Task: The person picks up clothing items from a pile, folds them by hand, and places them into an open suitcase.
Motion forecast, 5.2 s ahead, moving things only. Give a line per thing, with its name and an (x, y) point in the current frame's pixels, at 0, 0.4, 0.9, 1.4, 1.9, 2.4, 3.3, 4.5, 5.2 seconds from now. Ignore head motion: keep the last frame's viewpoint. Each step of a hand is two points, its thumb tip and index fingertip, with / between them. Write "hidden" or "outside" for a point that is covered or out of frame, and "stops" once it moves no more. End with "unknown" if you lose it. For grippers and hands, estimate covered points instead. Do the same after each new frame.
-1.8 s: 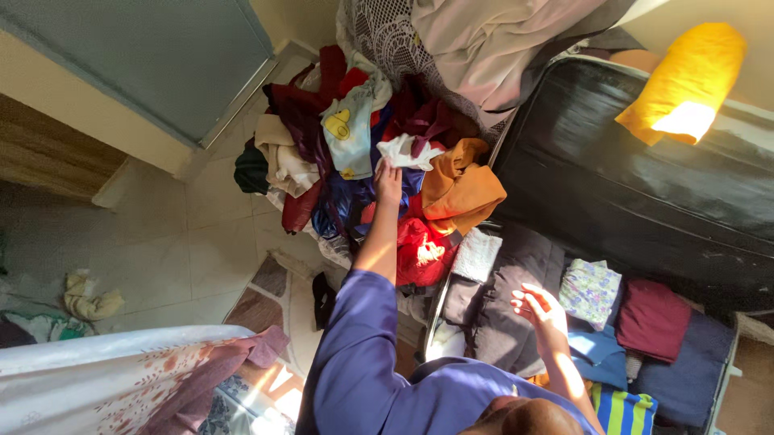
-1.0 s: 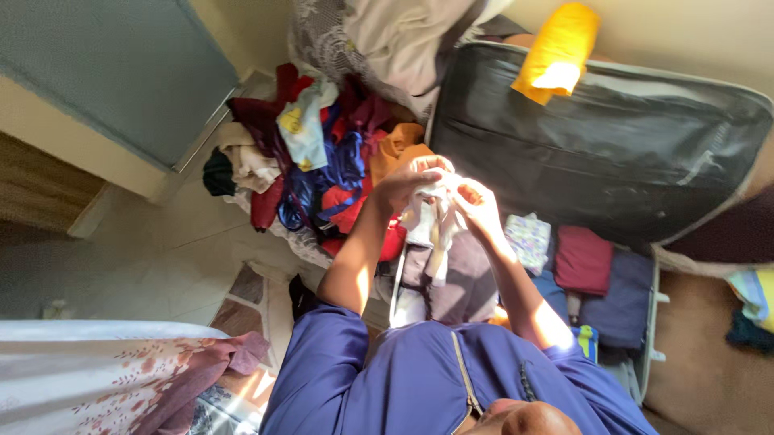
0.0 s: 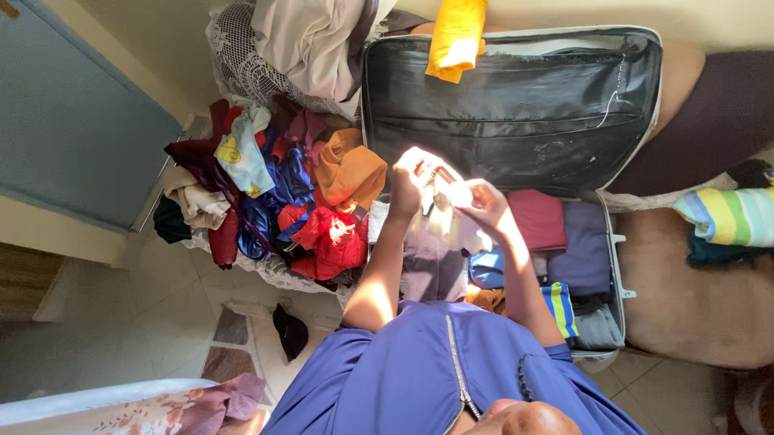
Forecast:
small white printed garment: (445, 208) (457, 205) (474, 204) (458, 212) (474, 200) (475, 183) (466, 218) (466, 210) (457, 204)
left hand: (437, 167)/(432, 165) (432, 169)/(431, 164) (423, 164)/(424, 164) (427, 165)/(428, 172) (438, 171)/(445, 174) (470, 185)/(478, 174) (465, 206)/(469, 193) (454, 199)/(463, 193) (445, 188)/(447, 179)
right hand: (459, 204)/(462, 187) (497, 183)/(500, 171) (513, 180)/(512, 182) (512, 175)/(505, 181) (514, 172)/(504, 181) (472, 182)/(476, 168) (491, 185)/(489, 169) (487, 193)/(475, 196) (481, 191)/(473, 183)

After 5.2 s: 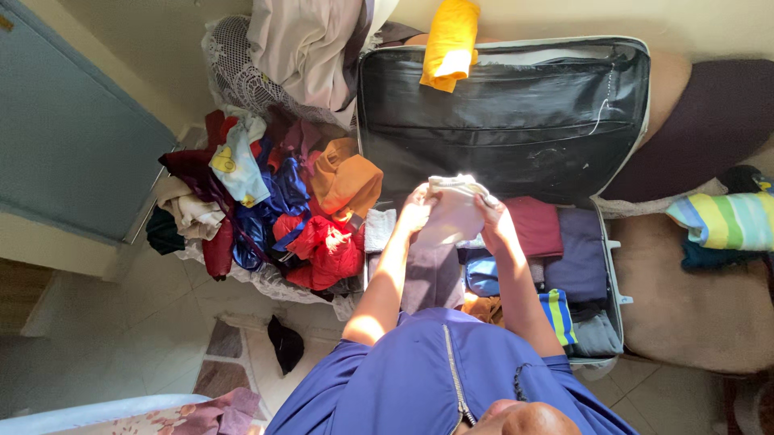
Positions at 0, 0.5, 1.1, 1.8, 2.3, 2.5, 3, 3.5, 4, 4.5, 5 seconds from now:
small white printed garment: (452, 210) (452, 214) (471, 200) (446, 201) (466, 212) (466, 214) (463, 215) (560, 227) (503, 235) (401, 252) (375, 238)
left hand: (440, 195)/(442, 186) (443, 194)/(447, 191) (457, 210)/(457, 202) (433, 205)/(437, 213) (459, 209)/(462, 206) (466, 207)/(459, 203) (457, 206)/(462, 204) (474, 253)/(483, 259) (457, 276)/(458, 279) (408, 290)/(415, 291) (343, 296)/(350, 296)
right hand: (476, 198)/(468, 190) (469, 203)/(465, 189) (489, 203)/(483, 192) (462, 216)/(474, 195) (479, 205)/(475, 197) (483, 205)/(481, 200) (475, 218)/(479, 202) (571, 226)/(581, 217) (514, 232)/(515, 223) (406, 239)/(405, 238) (375, 232)/(384, 226)

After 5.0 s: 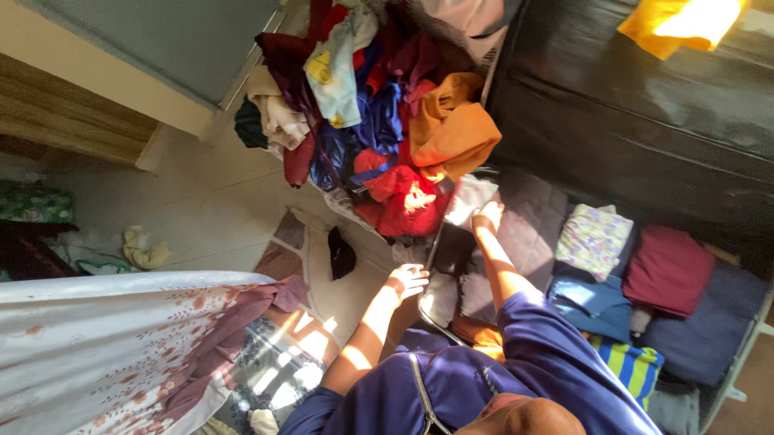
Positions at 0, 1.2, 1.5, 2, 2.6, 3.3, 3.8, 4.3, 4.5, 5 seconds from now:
maroon lace bra: (414, 60) (414, 60) (414, 60) (414, 60) (421, 44) (442, 20) (565, 137) (580, 237) (597, 234) (597, 252)
left hand: (419, 264)/(425, 263) (394, 197)/(395, 198) (371, 155)/(368, 155) (384, 137)/(375, 128) (408, 46)/(399, 19) (424, 2)/(416, 8) (510, 83)/(531, 83) (570, 247)/(569, 241) (570, 273)/(570, 262) (550, 289)/(572, 265)
right hand: (477, 202)/(490, 197) (450, 216)/(458, 186) (450, 211)/(462, 194) (463, 217)/(470, 207) (458, 224)/(462, 214) (495, 228)/(500, 220) (597, 199)/(624, 166) (667, 236)/(660, 216) (686, 245)/(672, 224) (685, 270)/(662, 246)

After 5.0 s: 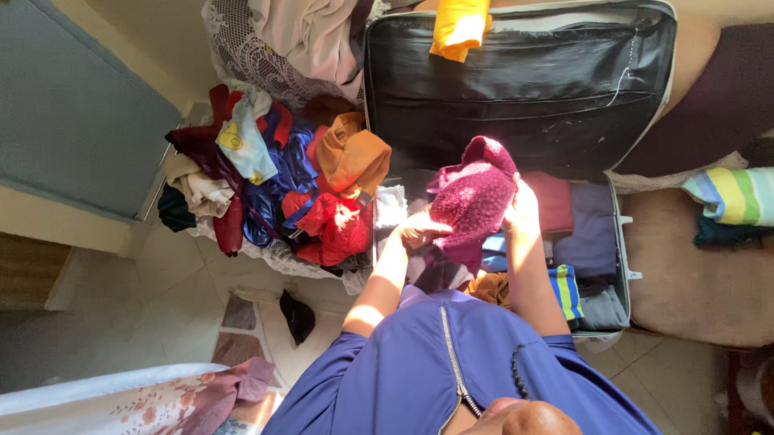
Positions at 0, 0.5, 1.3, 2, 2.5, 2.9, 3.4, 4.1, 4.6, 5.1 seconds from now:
maroon lace bra: (473, 201) (471, 198) (466, 202) (467, 221) (462, 203) (469, 220) (485, 201) (483, 204) (485, 203) (475, 214)
left hand: (445, 229)/(453, 208) (449, 193)/(454, 173) (468, 206)/(476, 193) (463, 204)/(469, 194) (440, 176)/(449, 169) (446, 188)/(453, 183) (474, 192)/(475, 171) (472, 199)/(480, 181) (473, 202)/(485, 196) (481, 187)/(484, 178)
right hand: (510, 178)/(495, 172) (515, 175)/(499, 169) (493, 186)/(487, 165) (497, 190)/(483, 175) (507, 189)/(493, 180) (484, 194)/(474, 186) (537, 224)/(517, 170) (519, 200)/(507, 167) (505, 200)/(514, 168) (501, 200)/(501, 181)

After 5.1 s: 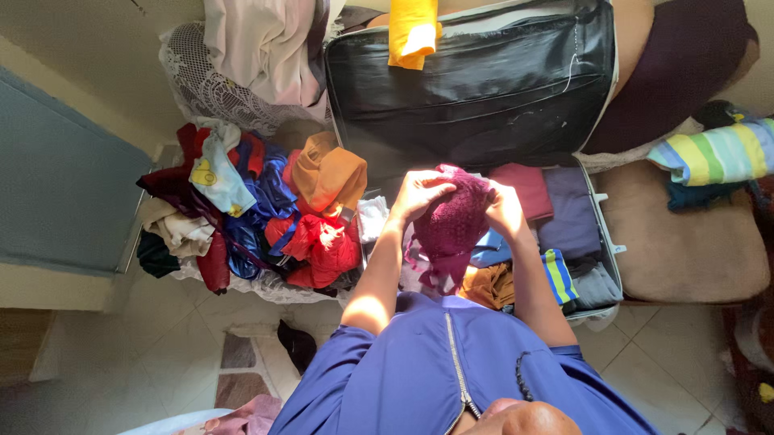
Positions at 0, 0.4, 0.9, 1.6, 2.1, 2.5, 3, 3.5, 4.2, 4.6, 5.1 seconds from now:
maroon lace bra: (451, 215) (447, 204) (460, 203) (462, 194) (455, 207) (459, 210) (476, 236) (466, 253) (513, 234) (524, 243) (525, 242)
left hand: (452, 189)/(454, 179) (453, 174)/(450, 166) (433, 171)/(428, 158) (416, 187)/(445, 192) (437, 204)/(447, 200) (441, 209)/(455, 201) (464, 221)/(473, 221) (458, 231)/(465, 230) (473, 237)/(473, 240) (447, 255)/(447, 258) (449, 258)/(448, 259)
right hand: (473, 198)/(469, 180) (489, 187)/(471, 177) (490, 196)/(484, 183) (488, 188)/(479, 183) (482, 185)/(491, 176) (468, 198)/(468, 182) (482, 228)/(487, 212) (476, 246)/(473, 224) (525, 224)/(524, 212) (534, 221)/(563, 205) (509, 225)/(526, 203)

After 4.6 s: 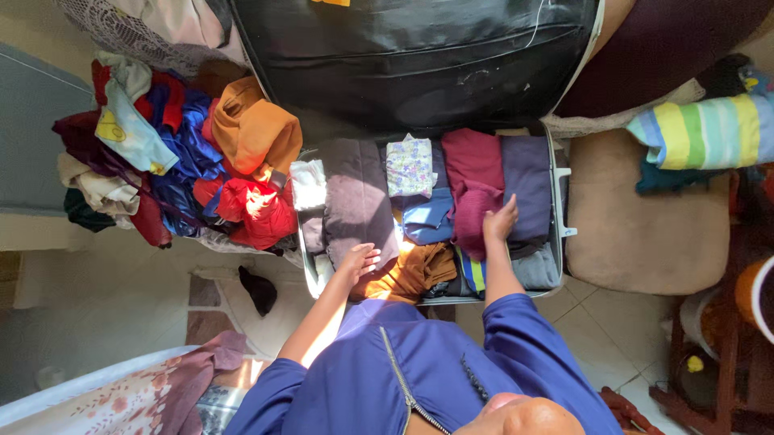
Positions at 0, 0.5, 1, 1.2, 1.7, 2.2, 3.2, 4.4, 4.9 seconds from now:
orange-brown garment: (255, 128) (255, 128) (255, 128) (255, 128) (255, 128) (255, 128) (255, 128) (262, 136) (239, 131)
left hand: (375, 241)/(378, 241) (377, 244)/(379, 243) (373, 239)/(376, 237) (371, 233)/(376, 231) (343, 221)/(353, 218) (290, 218)/(301, 212) (136, 175)/(135, 180) (215, 132)/(215, 154) (179, 99)/(182, 96)
right hand: (477, 205)/(511, 188) (449, 207)/(471, 183) (460, 209)/(480, 190) (455, 208)/(458, 196) (427, 201)/(425, 189) (348, 205)/(347, 193) (318, 207)/(321, 201) (311, 201)/(312, 196) (301, 191)/(303, 187)

